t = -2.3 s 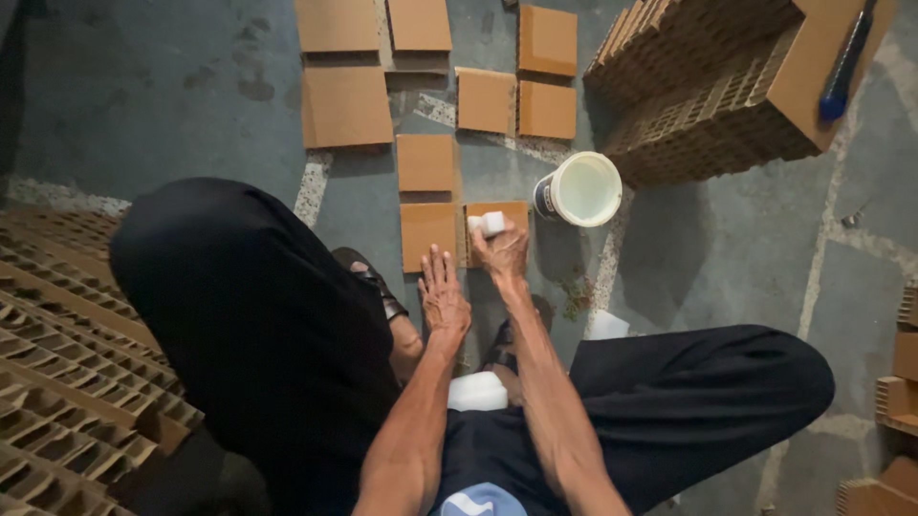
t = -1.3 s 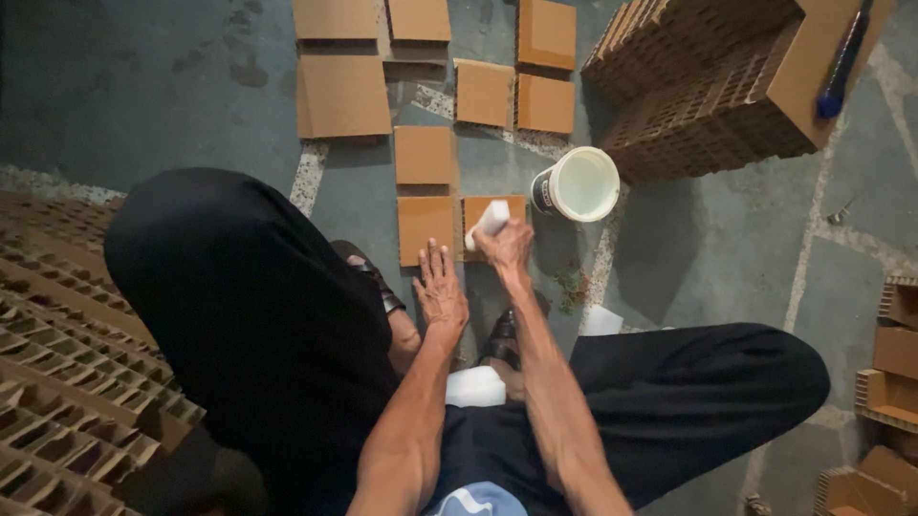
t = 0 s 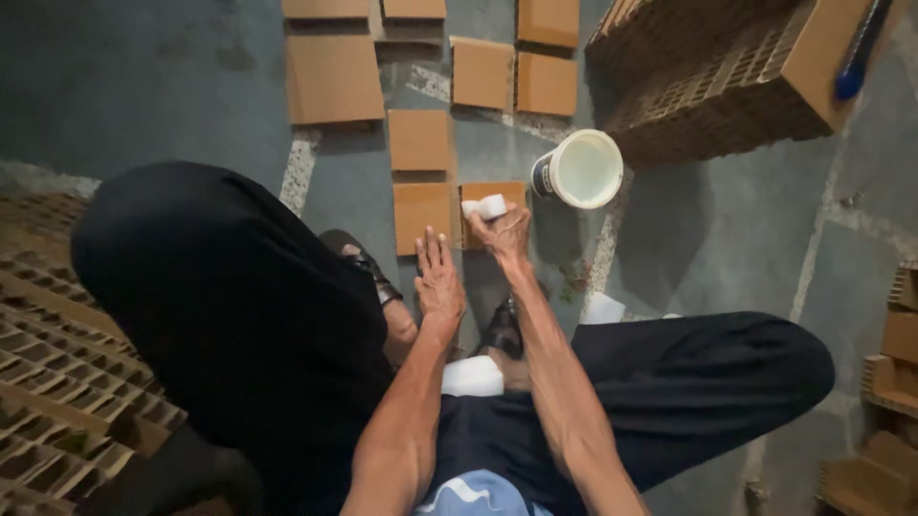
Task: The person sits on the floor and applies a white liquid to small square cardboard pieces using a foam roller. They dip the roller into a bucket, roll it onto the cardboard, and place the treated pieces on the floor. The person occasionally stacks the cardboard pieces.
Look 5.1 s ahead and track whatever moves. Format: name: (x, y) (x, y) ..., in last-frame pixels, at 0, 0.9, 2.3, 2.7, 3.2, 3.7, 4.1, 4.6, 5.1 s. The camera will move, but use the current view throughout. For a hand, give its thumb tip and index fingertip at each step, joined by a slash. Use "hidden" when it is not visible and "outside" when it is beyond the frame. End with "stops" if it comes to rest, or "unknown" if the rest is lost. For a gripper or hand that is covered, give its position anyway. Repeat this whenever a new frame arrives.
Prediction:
white foam roller: (488, 208) (531, 198) (555, 219) (504, 233) (495, 225) (496, 216) (498, 212) (497, 205) (455, 179)
three-panel L-shaped cardboard piece: (436, 196) (436, 196) (436, 196) (434, 184) (438, 173) (444, 152) (444, 152) (444, 152) (398, 94)
three-panel L-shaped cardboard piece: (344, 36) (344, 36) (344, 36) (344, 36) (344, 36) (344, 36) outside outside outside
three-panel L-shaped cardboard piece: (407, 46) (407, 46) (407, 46) (407, 46) (407, 46) (407, 46) (407, 46) outside hidden
left hand: (451, 284)/(440, 238) (446, 285)/(440, 238) (448, 275)/(436, 231) (416, 238)/(379, 219) (422, 228)/(405, 215) (373, 84)/(302, 87) (363, 83)/(303, 90) outside outside
right hand: (468, 215)/(479, 211) (524, 198)/(532, 195) (541, 217)/(556, 211) (499, 231)/(506, 229) (492, 222)/(493, 213) (495, 214)/(486, 206) (496, 208)/(494, 203) (495, 202)/(504, 202) (454, 172)/(449, 177)

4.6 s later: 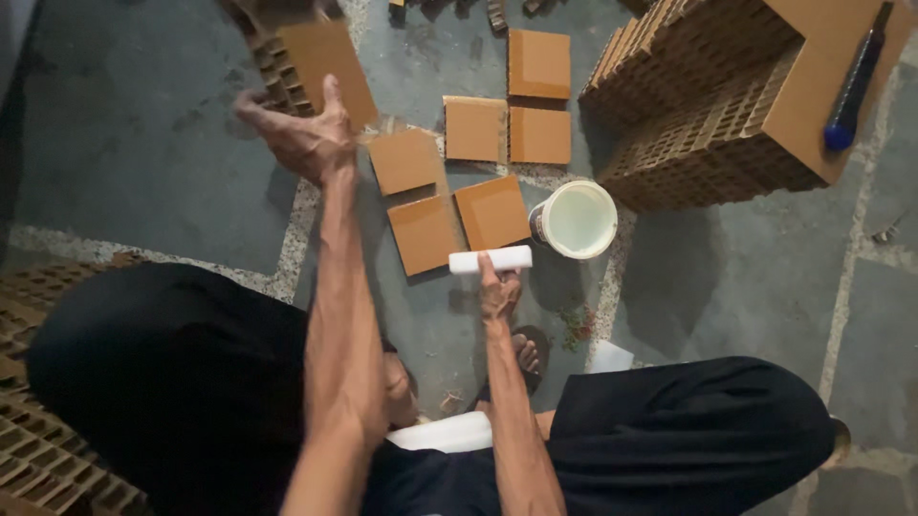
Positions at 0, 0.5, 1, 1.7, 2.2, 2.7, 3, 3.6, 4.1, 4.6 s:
white foam roller: (491, 259) (448, 234) (448, 233) (444, 225) (473, 137) (546, 255) (615, 257) (594, 229) (617, 239) (610, 280)
three-panel L-shaped cardboard piece: (433, 208) (387, 160) (286, 55) stops
three-panel L-shaped cardboard piece: (308, 50) (65, 30) (94, 59) (183, 90) (109, 56) (355, 306) (394, 309) (416, 260) (460, 293) (595, 461)
three-panel L-shaped cardboard piece: (280, 79) hidden hidden hidden hidden (422, 218) (453, 254) (376, 294) stops
left hand: (326, 75)/(236, 90) (214, 70)/(145, 83) (277, 81)/(223, 79) (304, 205)/(263, 201) (295, 196)/(262, 180) (399, 292)/(376, 298) (432, 302)/(368, 305) (395, 248)/(335, 204) (406, 224)/(373, 206) (439, 252)/(412, 215)
right hand: (487, 258)/(498, 255) (446, 228)/(443, 232) (452, 229)/(435, 216) (437, 223)/(424, 216) (447, 143)/(436, 138) (534, 254)/(536, 231) (593, 259)/(607, 246) (581, 231)/(597, 222) (614, 232)/(623, 241) (620, 282)/(615, 270)

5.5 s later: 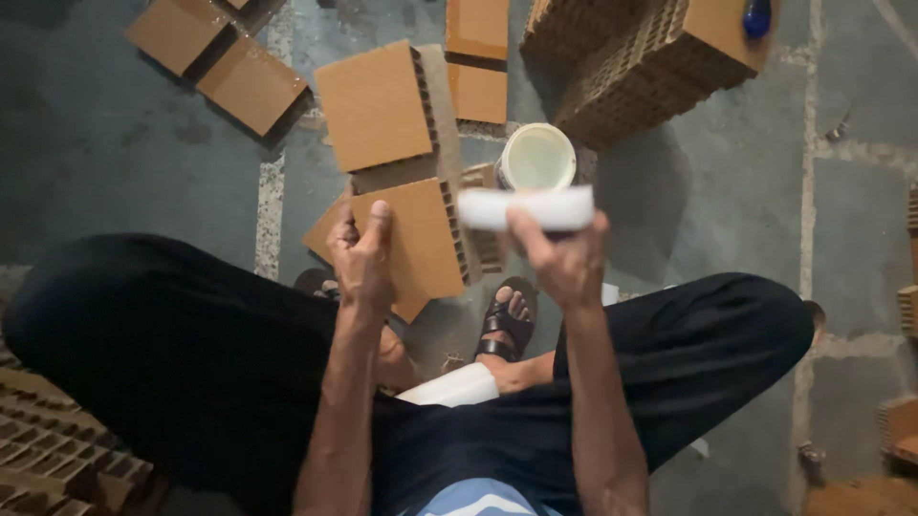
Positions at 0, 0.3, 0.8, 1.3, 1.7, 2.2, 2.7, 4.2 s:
white foam roller: (526, 208) (542, 222) (550, 246) (548, 261) (592, 214) (622, 215) (556, 166) (545, 186)
three-panel L-shaped cardboard piece: (413, 198) (421, 200) (424, 195) (430, 191) (423, 186) (419, 187) (416, 191) (455, 230)
left hand: (384, 203)/(365, 171) (394, 204)/(390, 177) (395, 202)/(396, 181) (399, 201)/(398, 179) (395, 201)/(398, 181) (391, 198)/(380, 174) (398, 203)/(374, 177) (426, 211)/(406, 175)
right hand: (512, 215)/(520, 204) (529, 221)/(533, 214) (537, 245)/(540, 230) (533, 267)/(535, 255) (572, 216)/(584, 201) (608, 217)/(616, 204) (545, 168)/(559, 161) (528, 179)/(549, 167)

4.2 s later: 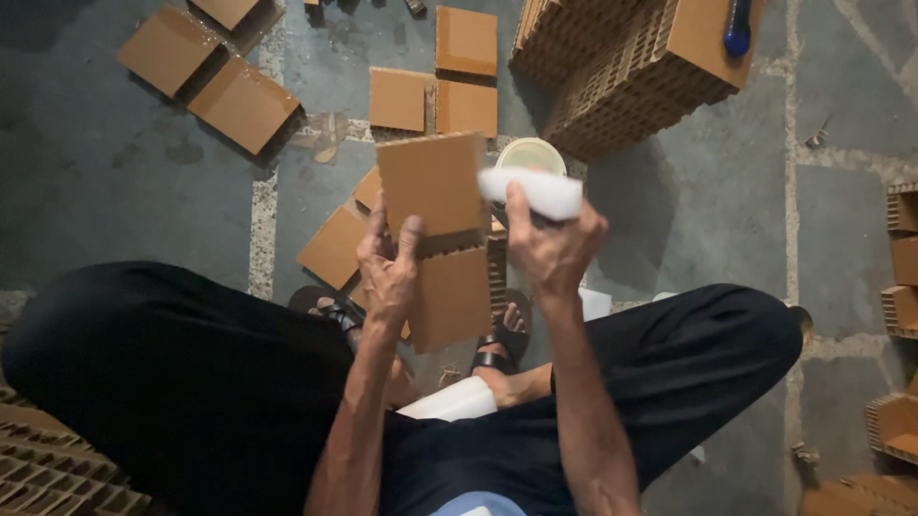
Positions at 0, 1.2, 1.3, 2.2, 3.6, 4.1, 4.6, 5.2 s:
white foam roller: (531, 191) (575, 167) (569, 195) (612, 159) (625, 220) (554, 306) (622, 206) (591, 157)
three-panel L-shaped cardboard piece: (445, 236) (467, 251) (461, 245) (466, 262) (478, 262) (444, 245) (409, 216) (399, 211)
left hand: (414, 219)/(393, 184) (439, 233)/(424, 191) (435, 232)/(424, 191) (439, 240)/(441, 205) (449, 245)/(447, 201) (410, 229)/(417, 204) (333, 216)/(362, 199) (321, 230)/(343, 206)
right hand: (514, 185)/(534, 172) (558, 169)/(567, 155) (552, 199)/(561, 181) (599, 167)/(599, 155) (603, 223)/(622, 203) (542, 314)/(549, 296) (601, 210)/(611, 200) (574, 158)/(599, 170)

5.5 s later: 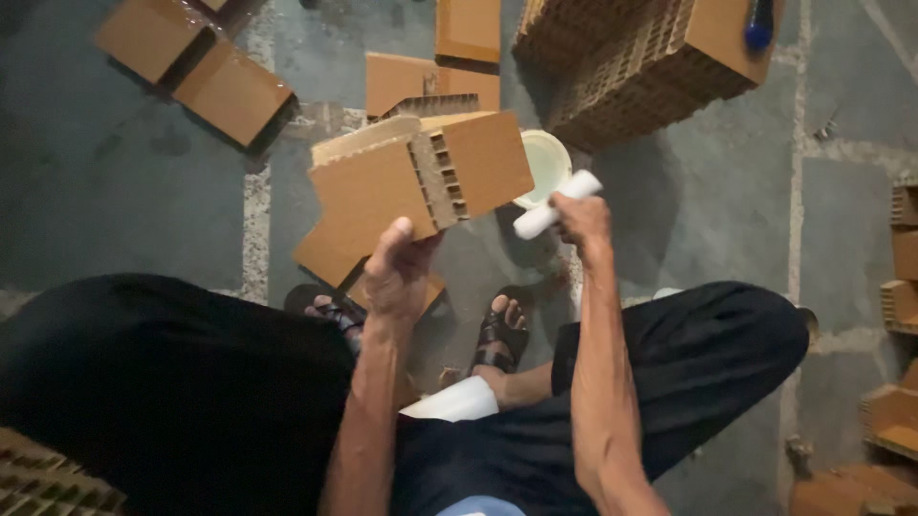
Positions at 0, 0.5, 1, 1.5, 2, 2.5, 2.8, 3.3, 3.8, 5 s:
white foam roller: (558, 204) (557, 179) (525, 239) (508, 174) (514, 152) (518, 168) (501, 250) (535, 237) (560, 217) (588, 209)
three-panel L-shaped cardboard piece: (413, 175) (432, 192) (429, 193) (417, 199) (413, 195) (412, 190) (388, 181) (136, 156) (128, 190) (96, 209)
left hand: (396, 222)/(404, 203) (426, 234)/(431, 212) (412, 233)/(421, 212) (408, 234)/(411, 214) (407, 237)/(414, 213) (401, 231)/(410, 205) (383, 221)/(390, 199) (185, 208)/(193, 189) (345, 217)/(299, 219) (254, 255)/(170, 271)
right hand: (554, 196)/(558, 210) (535, 181)/(546, 163) (504, 246)/(512, 233) (488, 188)/(510, 172) (488, 159)/(502, 139) (497, 176)/(513, 155) (483, 256)/(489, 241) (520, 237)/(522, 226) (546, 217)/(550, 207) (546, 220)/(555, 212)

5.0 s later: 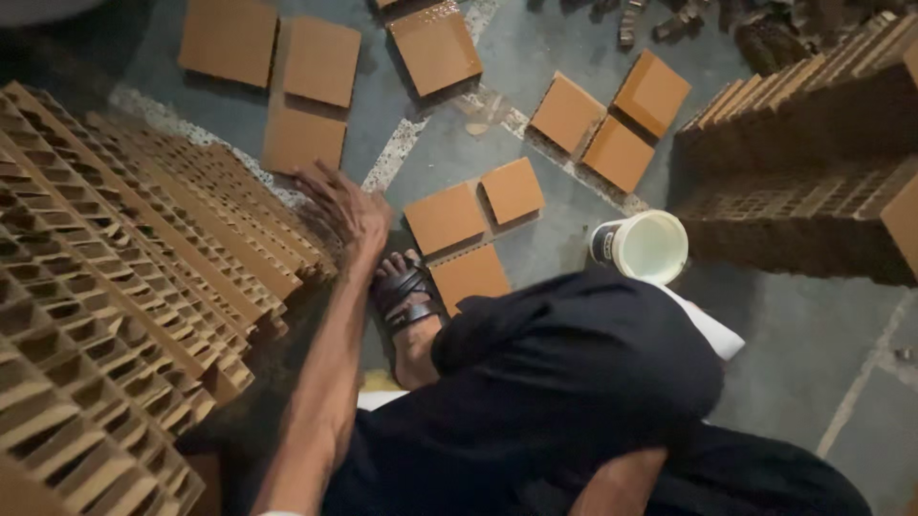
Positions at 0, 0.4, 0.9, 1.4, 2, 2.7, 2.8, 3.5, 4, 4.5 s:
white foam roller: (709, 327) (689, 314) (696, 269) (704, 280) (481, 219) (401, 201) (394, 181) (415, 207) (450, 167) (447, 215)
three-panel L-shaped cardboard piece: (298, 79) (303, 97) (413, 147) (412, 158) (387, 163) (377, 158) (377, 158) (377, 158) (366, 144) (321, 153)
left hand: (381, 189)/(311, 162) (341, 186)/(287, 166) (391, 252)/(354, 189) (389, 239)/(377, 192) (389, 256)/(373, 210) (393, 248)/(377, 210) (395, 257)/(380, 215) (386, 235)/(381, 206) (363, 218)/(359, 181) (359, 213)/(316, 185)
right hand: (664, 315)/(671, 311) (674, 305)/(681, 302) (683, 260)/(697, 270) (698, 277)/(710, 283) (471, 218)/(477, 210) (388, 196)/(399, 192) (380, 179)/(393, 175) (405, 206)/(417, 213) (445, 163)/(450, 164) (446, 217)/(443, 211)

